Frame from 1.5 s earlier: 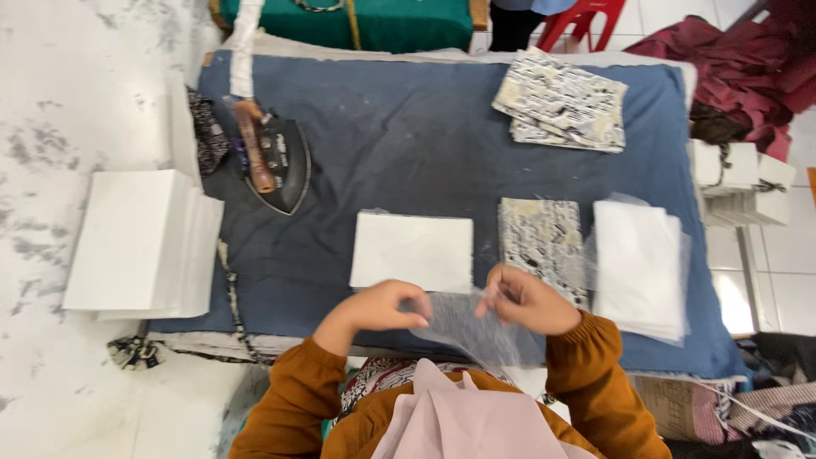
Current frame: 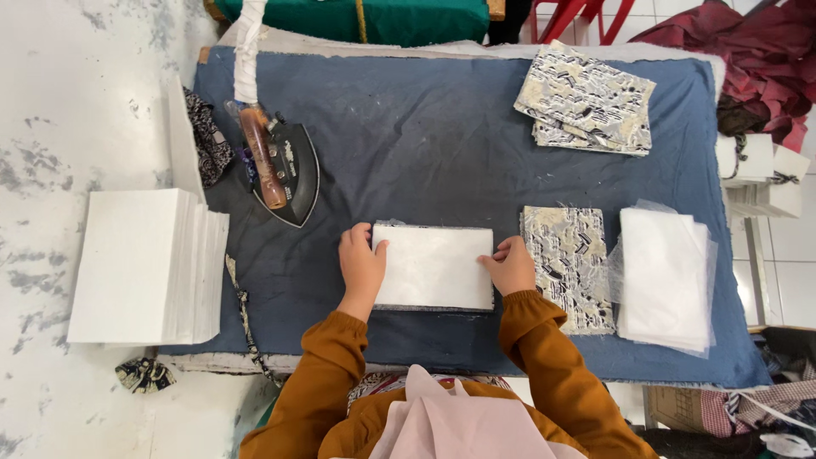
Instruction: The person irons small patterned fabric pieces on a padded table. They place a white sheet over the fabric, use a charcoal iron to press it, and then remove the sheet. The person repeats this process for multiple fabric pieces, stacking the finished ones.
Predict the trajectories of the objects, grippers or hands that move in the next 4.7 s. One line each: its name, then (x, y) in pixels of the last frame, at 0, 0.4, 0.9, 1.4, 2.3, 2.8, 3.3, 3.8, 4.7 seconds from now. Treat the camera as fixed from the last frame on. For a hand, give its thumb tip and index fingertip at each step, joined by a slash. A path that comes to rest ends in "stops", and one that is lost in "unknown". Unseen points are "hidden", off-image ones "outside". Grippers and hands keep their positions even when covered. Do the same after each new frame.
patterned fabric piece: (566, 268) (568, 266) (571, 269) (571, 279) (422, 271) (425, 268) (425, 269) (424, 267) (445, 270)
left hand: (386, 243)/(372, 229) (429, 283)/(422, 262) (510, 306)/(506, 283) (537, 268)/(527, 248) (375, 250)/(370, 246) (380, 240)/(372, 243) (378, 240)/(366, 235) (421, 269)/(399, 231) (274, 186)/(283, 160)
right hand: (483, 258)/(503, 250) (536, 268)/(540, 270) (544, 271)/(554, 278) (507, 337)/(517, 333) (473, 259)/(480, 255) (476, 251)/(488, 254) (476, 252)/(490, 235) (443, 270)/(448, 236) (449, 271)/(454, 237)

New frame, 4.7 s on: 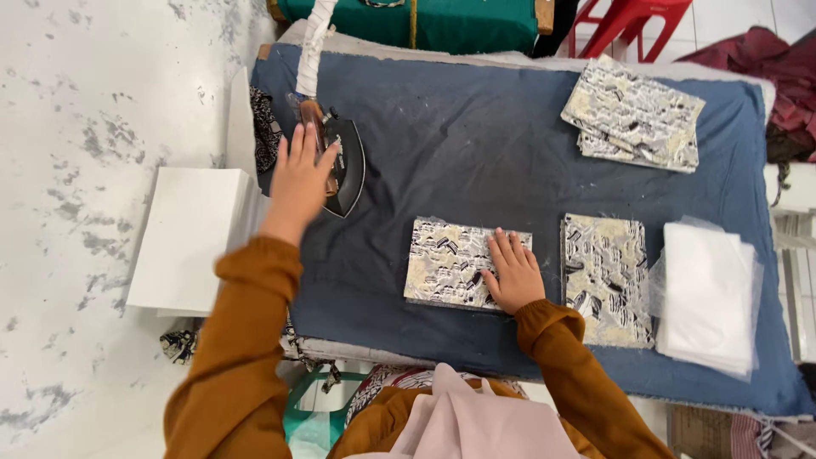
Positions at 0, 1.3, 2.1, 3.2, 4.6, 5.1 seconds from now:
black iron with wooden handle: (331, 163) (479, 254) (482, 266) (465, 270) (392, 289) (426, 230)
left hand: (323, 171)/(336, 146) (487, 285)/(501, 244) (479, 296)/(505, 269) (477, 300)/(500, 270) (399, 320)/(412, 296) (443, 234)/(450, 223)
right hand: (484, 269)/(492, 236) (676, 327)/(735, 303) (633, 291)/(642, 280) (570, 270)/(562, 258) (517, 263)/(511, 243) (517, 285)/(516, 255)

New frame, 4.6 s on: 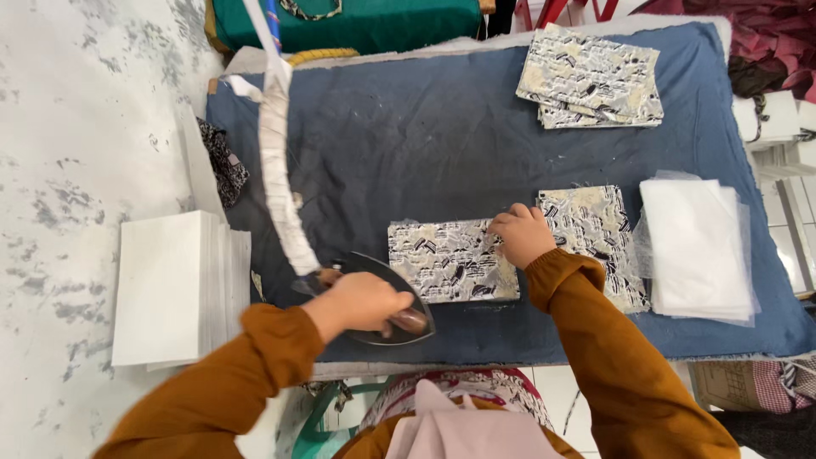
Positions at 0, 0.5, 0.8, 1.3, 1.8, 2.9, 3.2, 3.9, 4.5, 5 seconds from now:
black iron with wooden handle: (375, 302) (400, 234) (396, 237) (412, 218) (488, 258) (460, 202) (357, 175) (321, 196) (351, 176) (440, 267)
patterned fabric piece: (453, 260) (453, 260) (453, 260) (453, 260) (453, 260) (447, 267) (436, 260) (505, 156) (539, 107) (539, 107)
left hand: (386, 333)/(396, 306) (417, 238)/(421, 224) (411, 241)/(412, 224) (423, 257)/(432, 230) (503, 277)/(497, 275) (478, 220)/(480, 202) (380, 182)/(378, 163) (326, 196)/(331, 178) (371, 173)/(350, 148) (458, 283)/(468, 275)
right hand: (499, 251)/(489, 231) (502, 273)/(497, 242) (502, 275)/(498, 245) (604, 241)/(612, 225) (710, 291)/(717, 281) (424, 318)/(427, 308) (471, 283)/(477, 281) (570, 172)/(579, 169) (505, 264)/(491, 246) (548, 213)/(544, 204)

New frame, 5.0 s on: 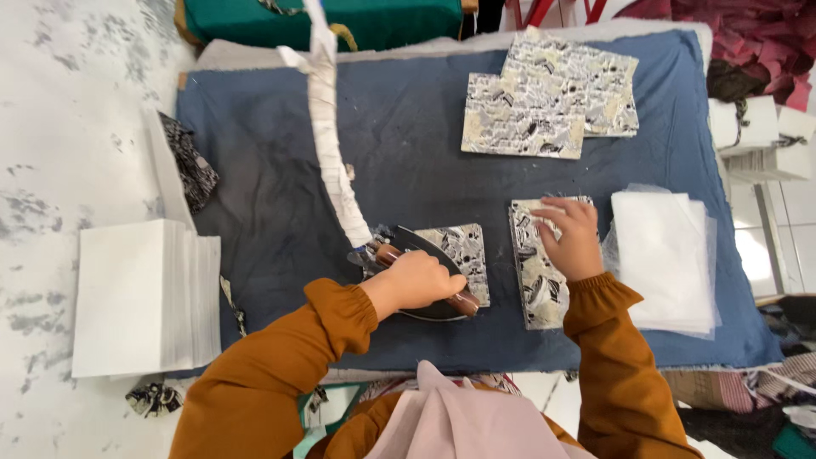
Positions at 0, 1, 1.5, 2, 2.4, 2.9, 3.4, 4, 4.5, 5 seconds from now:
black iron with wooden handle: (423, 275) (340, 282) (367, 231) (453, 222) (460, 223) (452, 193) (449, 281) (375, 307) (298, 268) (296, 268)
left hand: (441, 293)/(452, 285) (353, 307)/(369, 270) (381, 239)/(384, 207) (465, 246)/(474, 204) (474, 251)/(488, 206) (469, 224)/(484, 171) (473, 317)/(488, 284) (406, 324)/(399, 294) (313, 269)/(309, 236) (294, 261)/(298, 252)
right hand: (538, 224)/(534, 215) (490, 252)/(482, 240) (495, 285)/(483, 265) (702, 297)/(714, 293) (557, 329)/(559, 312) (499, 304)/(510, 286) (602, 256)/(604, 241) (474, 240)/(469, 226) (477, 211)/(476, 207) (530, 212)/(524, 201)

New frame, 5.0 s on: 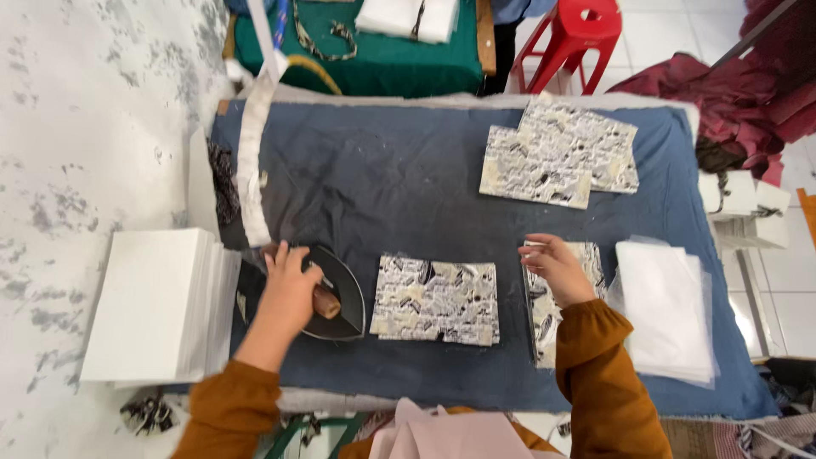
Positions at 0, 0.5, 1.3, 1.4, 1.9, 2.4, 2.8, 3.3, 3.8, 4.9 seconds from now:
black iron with wooden handle: (314, 292) (300, 274) (299, 282) (300, 277) (302, 276) (392, 284) (420, 295) (379, 311) (412, 299) (447, 327)
patterned fabric piece: (435, 300) (430, 295) (479, 224) (517, 180) (530, 158) stops
left hand: (312, 285)/(317, 276) (303, 279)/(308, 275) (296, 282)/(306, 274) (297, 281)/(308, 271) (297, 272)/(305, 266) (407, 286)/(406, 250) (433, 304)/(451, 294) (389, 336)/(406, 309) (417, 326)/(441, 283) (460, 354)/(473, 337)
right hand: (533, 251)/(526, 242) (493, 279)/(493, 275) (546, 213)/(548, 210) (593, 181)/(619, 172) (488, 328)/(480, 319) (555, 295)/(556, 287) (584, 302)/(585, 291) (488, 284)/(480, 264) (621, 289)/(634, 273) (662, 331)/(672, 321)

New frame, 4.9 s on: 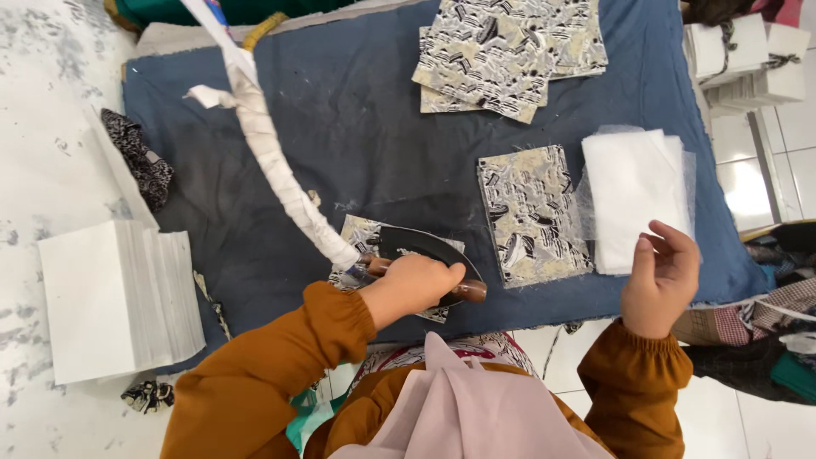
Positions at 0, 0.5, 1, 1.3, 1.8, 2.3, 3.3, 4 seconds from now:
black iron with wooden handle: (421, 268) (409, 260) (354, 220) (271, 192) (264, 191) (266, 194) (255, 198) (255, 198)
patterned fabric piece: (396, 268) (396, 268) (396, 268) (369, 267) (411, 154) (485, 55) (514, 38) (514, 38)
stiff white sheet: (87, 302) (87, 302) (87, 302) (87, 302) (87, 302) (87, 302) (91, 312) (399, 229)
left hand: (434, 294)/(445, 276) (432, 290)/(437, 255) (367, 245)/(367, 197) (288, 208)/(270, 180) (266, 202)/(232, 166) (278, 205)/(236, 166) (136, 310)/(103, 308) (397, 267)/(402, 242)
right hand: (642, 242)/(653, 229) (527, 200)/(517, 192) (444, 306)/(448, 289) (427, 296)/(446, 279) (487, 168)/(487, 166) (536, 73)/(550, 88) (490, 261)/(515, 237) (519, 245)/(530, 244)

